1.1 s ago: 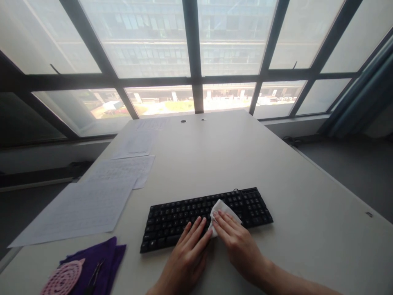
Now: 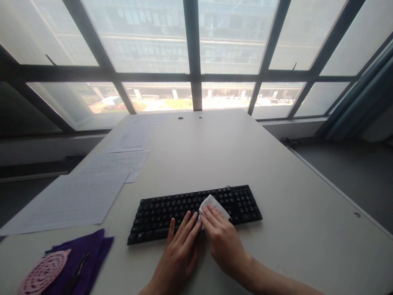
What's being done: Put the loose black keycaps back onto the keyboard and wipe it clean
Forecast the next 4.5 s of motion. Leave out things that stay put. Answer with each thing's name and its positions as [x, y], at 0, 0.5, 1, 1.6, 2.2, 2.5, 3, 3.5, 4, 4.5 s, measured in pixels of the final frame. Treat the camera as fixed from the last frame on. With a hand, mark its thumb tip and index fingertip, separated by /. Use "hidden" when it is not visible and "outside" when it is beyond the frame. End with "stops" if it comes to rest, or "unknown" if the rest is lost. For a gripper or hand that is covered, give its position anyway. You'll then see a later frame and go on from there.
white cleaning wipe: [213, 209] [213, 208] [215, 206] [215, 206] [215, 207] [214, 206] [214, 205] [214, 205] [218, 199] [222, 199]
left hand: [189, 243]/[203, 222] [189, 242]/[203, 221] [193, 242]/[205, 220] [194, 243]/[204, 220] [193, 242]/[204, 220] [194, 242]/[204, 220] [194, 243]/[204, 220] [196, 243]/[205, 220] [211, 239]/[216, 215] [217, 232]/[218, 209]
right hand: [211, 229]/[198, 213] [212, 229]/[199, 214] [213, 225]/[200, 210] [212, 223]/[200, 208] [214, 224]/[199, 210] [214, 224]/[199, 209] [216, 225]/[199, 211] [216, 224]/[200, 209] [219, 218]/[207, 204] [225, 208]/[214, 195]

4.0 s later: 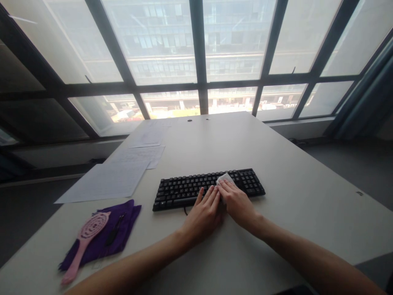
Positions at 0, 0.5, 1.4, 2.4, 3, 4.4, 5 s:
white cleaning wipe: [225, 180] [229, 181] [223, 176] [227, 183] [230, 184] [236, 181] [238, 177]
left hand: [220, 212]/[224, 192] [225, 207]/[225, 188] [222, 201]/[219, 184] [219, 200]/[225, 192] [220, 201]/[226, 191] [224, 204]/[226, 189] [224, 205]/[227, 189]
right hand: [227, 196]/[215, 185] [232, 188]/[222, 178] [224, 186]/[214, 178] [225, 193]/[220, 193] [225, 193]/[218, 191] [238, 190]/[227, 184] [245, 183]/[234, 176]

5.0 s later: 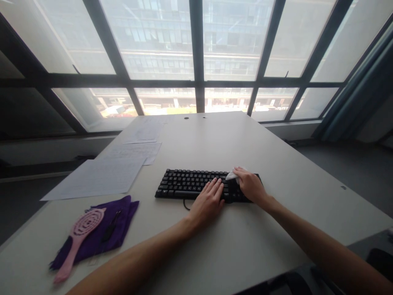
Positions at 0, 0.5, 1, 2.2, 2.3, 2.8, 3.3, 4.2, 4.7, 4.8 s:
white cleaning wipe: [235, 174] [238, 188] [251, 193] [251, 178] [245, 176] [254, 190] [253, 177] [250, 175] [253, 193] [254, 193]
right hand: [242, 179]/[232, 172] [243, 196]/[229, 189] [264, 206]/[242, 195] [258, 187]/[246, 176] [253, 185]/[241, 175] [263, 205]/[247, 191] [265, 186]/[252, 174] [255, 185]/[243, 175] [263, 210]/[247, 194] [265, 204]/[250, 189]

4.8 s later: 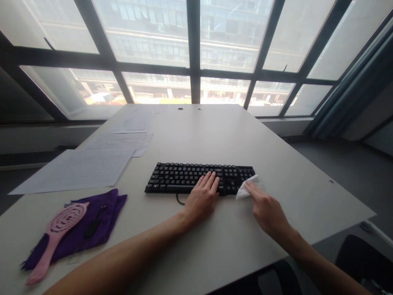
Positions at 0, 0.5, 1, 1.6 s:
white cleaning wipe: [247, 187] [246, 172] [257, 180] [254, 186]
right hand: [258, 198]/[244, 183] [253, 183]/[240, 172] [267, 185]/[256, 173] [263, 198]/[250, 182]

